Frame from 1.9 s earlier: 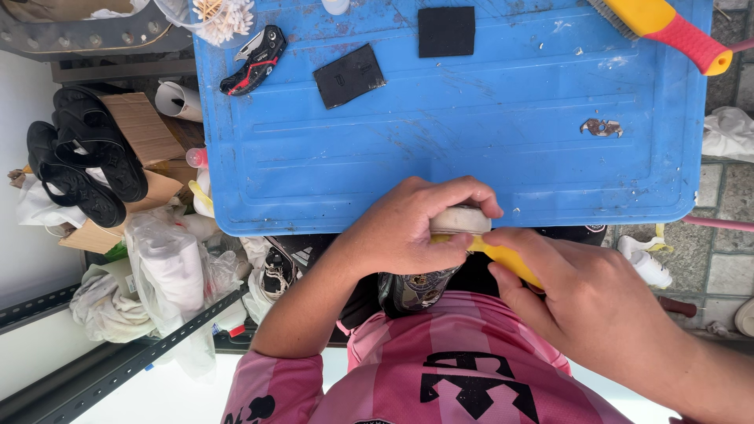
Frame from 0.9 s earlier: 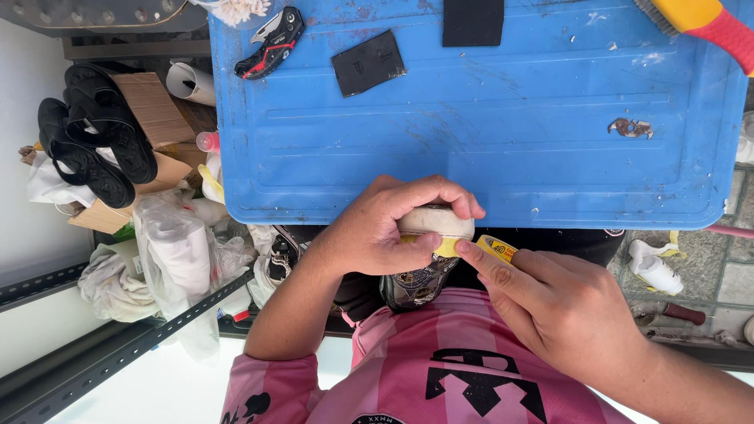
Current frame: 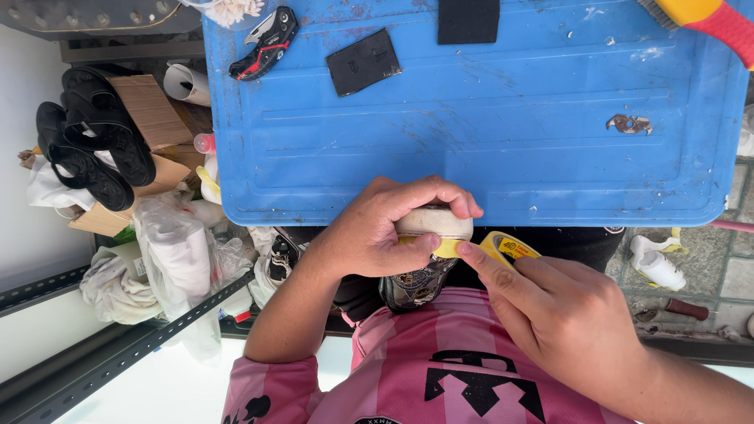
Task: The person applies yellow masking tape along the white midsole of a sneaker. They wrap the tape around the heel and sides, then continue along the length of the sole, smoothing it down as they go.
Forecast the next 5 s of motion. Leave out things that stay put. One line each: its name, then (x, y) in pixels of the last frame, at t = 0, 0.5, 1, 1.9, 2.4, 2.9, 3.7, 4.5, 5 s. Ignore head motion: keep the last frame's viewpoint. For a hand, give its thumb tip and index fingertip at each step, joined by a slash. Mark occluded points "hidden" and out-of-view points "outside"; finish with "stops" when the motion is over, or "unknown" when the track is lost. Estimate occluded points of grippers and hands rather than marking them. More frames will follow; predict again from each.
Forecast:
black patterned sneaker with white midsole: (422, 253) (417, 253) (397, 254) (395, 253) (398, 254) (398, 254) (388, 250) stops
roll of yellow masking tape: (511, 252) (483, 247) (464, 253) (457, 252) (475, 251) (465, 248) (447, 249) (444, 251) (443, 254)
left hand: (429, 239)/(461, 211) (436, 240)/(452, 207) (408, 233)/(413, 208) (404, 238)/(408, 208) (406, 239)/(416, 207) (405, 235)/(414, 205) (393, 232)/(384, 203) stops
right hand: (492, 290)/(469, 249) (476, 276)/(451, 237) (463, 283)/(437, 242) (453, 280)/(426, 236) (466, 282)/(439, 238) (458, 277)/(433, 235) (444, 276)/(423, 237) (437, 280)/(414, 233) (438, 279)/(412, 233)

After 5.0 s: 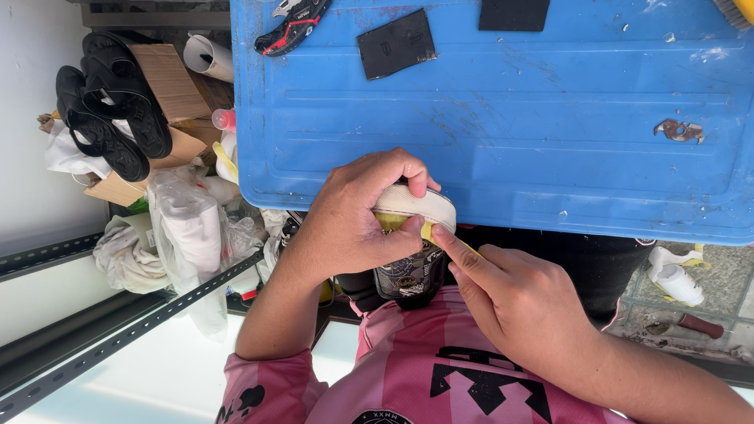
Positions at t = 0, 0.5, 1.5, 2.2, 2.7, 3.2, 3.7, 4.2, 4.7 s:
left hand: (419, 222)/(413, 191) (420, 223)/(414, 193) (422, 223)/(415, 192) (427, 227)/(420, 196) (422, 222)/(421, 207) stops

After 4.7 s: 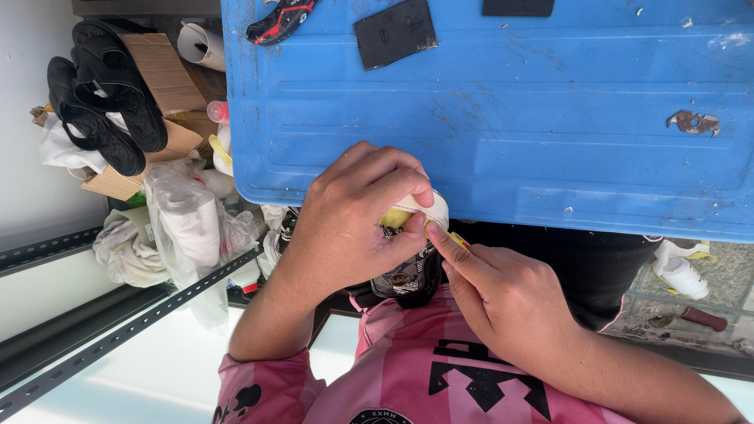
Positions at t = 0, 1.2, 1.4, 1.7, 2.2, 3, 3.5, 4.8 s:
black patterned sneaker with white midsole: (410, 247) (389, 256) (385, 259) (383, 259) (382, 257) (438, 186) (485, 112) (462, 98)
roll of yellow masking tape: (461, 243) (455, 264) (453, 261) (450, 257) (445, 249) (616, 235) (551, 152) (540, 159)
left hand: (421, 217)/(418, 200) (377, 254)/(405, 206) (374, 233)/(401, 202) (373, 225)/(396, 203) (388, 227)/(394, 196) (389, 171)/(325, 153) (415, 140)/(354, 151) (405, 142)/(375, 115)
right hand: (453, 272)/(431, 225) (448, 279)/(425, 233) (442, 277)/(411, 230) (437, 277)/(404, 229) (438, 277)/(404, 225) (610, 231)/(646, 175) (564, 108)/(589, 88) (553, 111)/(565, 113)

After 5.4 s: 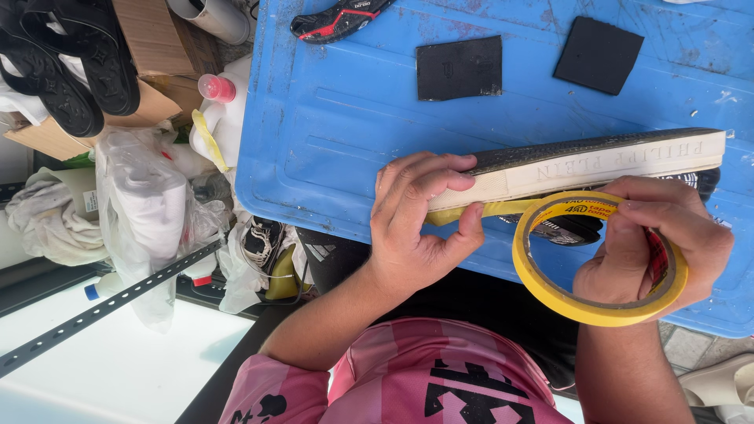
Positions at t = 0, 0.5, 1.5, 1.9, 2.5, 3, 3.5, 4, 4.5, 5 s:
black patterned sneaker with white midsole: (565, 177) (563, 173) (594, 170) (588, 171) (592, 170) (590, 168) (589, 170) (605, 168) (614, 167) (610, 173)
roll of yellow masking tape: (600, 257) (596, 260) (574, 273) (584, 273) (617, 267) (621, 264) (626, 262) (613, 269) (625, 266) (638, 263)
left hand: (478, 203)/(462, 179) (483, 203)/(460, 181) (497, 206)/(496, 159) (497, 207)/(496, 161) (510, 205)/(498, 162) (512, 205)/(497, 163) (512, 200)/(497, 161) (532, 206)/(527, 164) (538, 209)/(528, 168) (521, 214)/(525, 170)
right hand: (632, 206)/(650, 213) (628, 212)/(644, 218) (575, 216)/(632, 230) (596, 224)/(641, 238) (629, 216)/(680, 235) (631, 213)/(677, 238) (639, 215)/(682, 238) (609, 211)/(664, 204) (628, 208)/(673, 212) (641, 203)/(679, 210)

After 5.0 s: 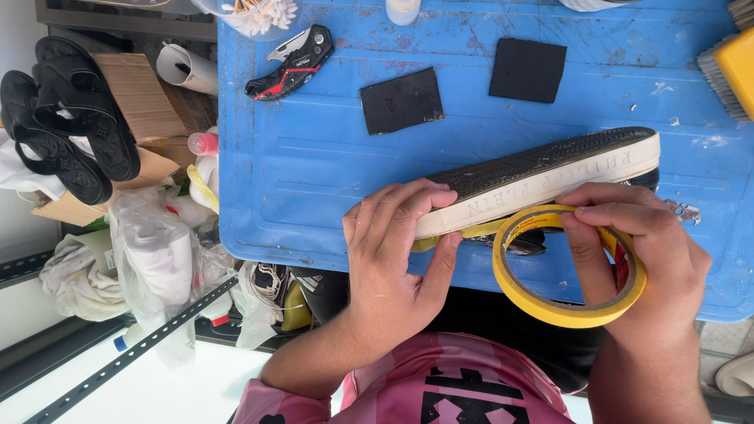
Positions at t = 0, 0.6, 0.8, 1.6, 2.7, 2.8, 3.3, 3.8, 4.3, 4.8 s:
black patterned sneaker with white midsole: (521, 188) (525, 194) (528, 192) (523, 192) (528, 189) (529, 189) (525, 194) (508, 194) (518, 200) (532, 200)
roll of yellow masking tape: (569, 266) (557, 280) (559, 279) (589, 270) (594, 264) (593, 263) (594, 256) (593, 248) (590, 254) (614, 274)
left hand: (454, 234)/(444, 196) (472, 232)/(447, 197) (474, 232)/(448, 196) (475, 230)/(440, 200) (477, 234)/(450, 204) (471, 236)/(452, 201) (462, 240)/(455, 186) (319, 228)/(320, 216) (485, 243)/(468, 183) (497, 237)/(484, 193)
right hand: (565, 209)/(595, 213) (538, 225)/(577, 216) (551, 228)/(585, 226) (587, 225)/(621, 228) (592, 219)/(629, 215) (582, 216)/(618, 214) (578, 212)/(611, 214) (576, 211)/(606, 212) (578, 211)/(610, 211) (620, 228)/(649, 228)

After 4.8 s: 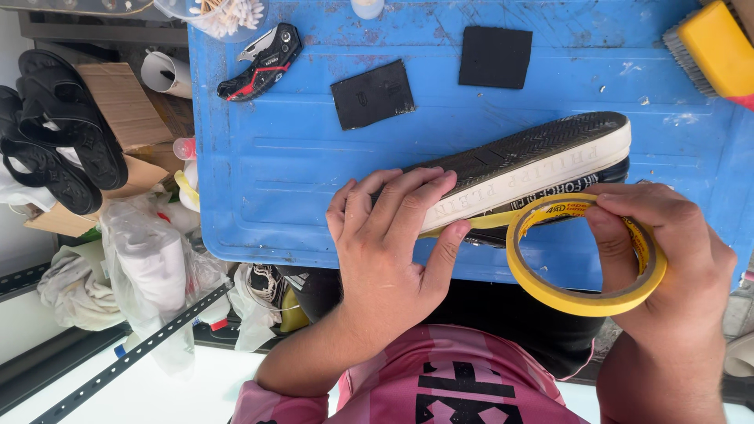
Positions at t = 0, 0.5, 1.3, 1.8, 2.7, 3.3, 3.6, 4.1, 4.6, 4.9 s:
roll of yellow masking tape: (586, 254) (581, 258) (589, 253) (597, 254) (606, 257) (616, 247) (613, 249) (612, 250) (619, 249) (636, 244)
left hand: (464, 224)/(448, 180) (462, 226)/(448, 177) (472, 227)/(450, 187) (468, 229)/(453, 187) (489, 221)/(474, 180) (486, 220)/(471, 182) (491, 217)/(475, 175) (506, 211)/(487, 165) (503, 214)/(488, 174) (502, 215)/(486, 178)
right hand: (589, 208)/(618, 206) (562, 199)/(589, 202) (583, 210)/(607, 201) (592, 207)/(619, 208) (607, 209)/(633, 207) (619, 202)/(651, 202) (617, 199)/(644, 196) (593, 213)/(648, 201) (617, 207)/(662, 190) (630, 201)/(682, 191)

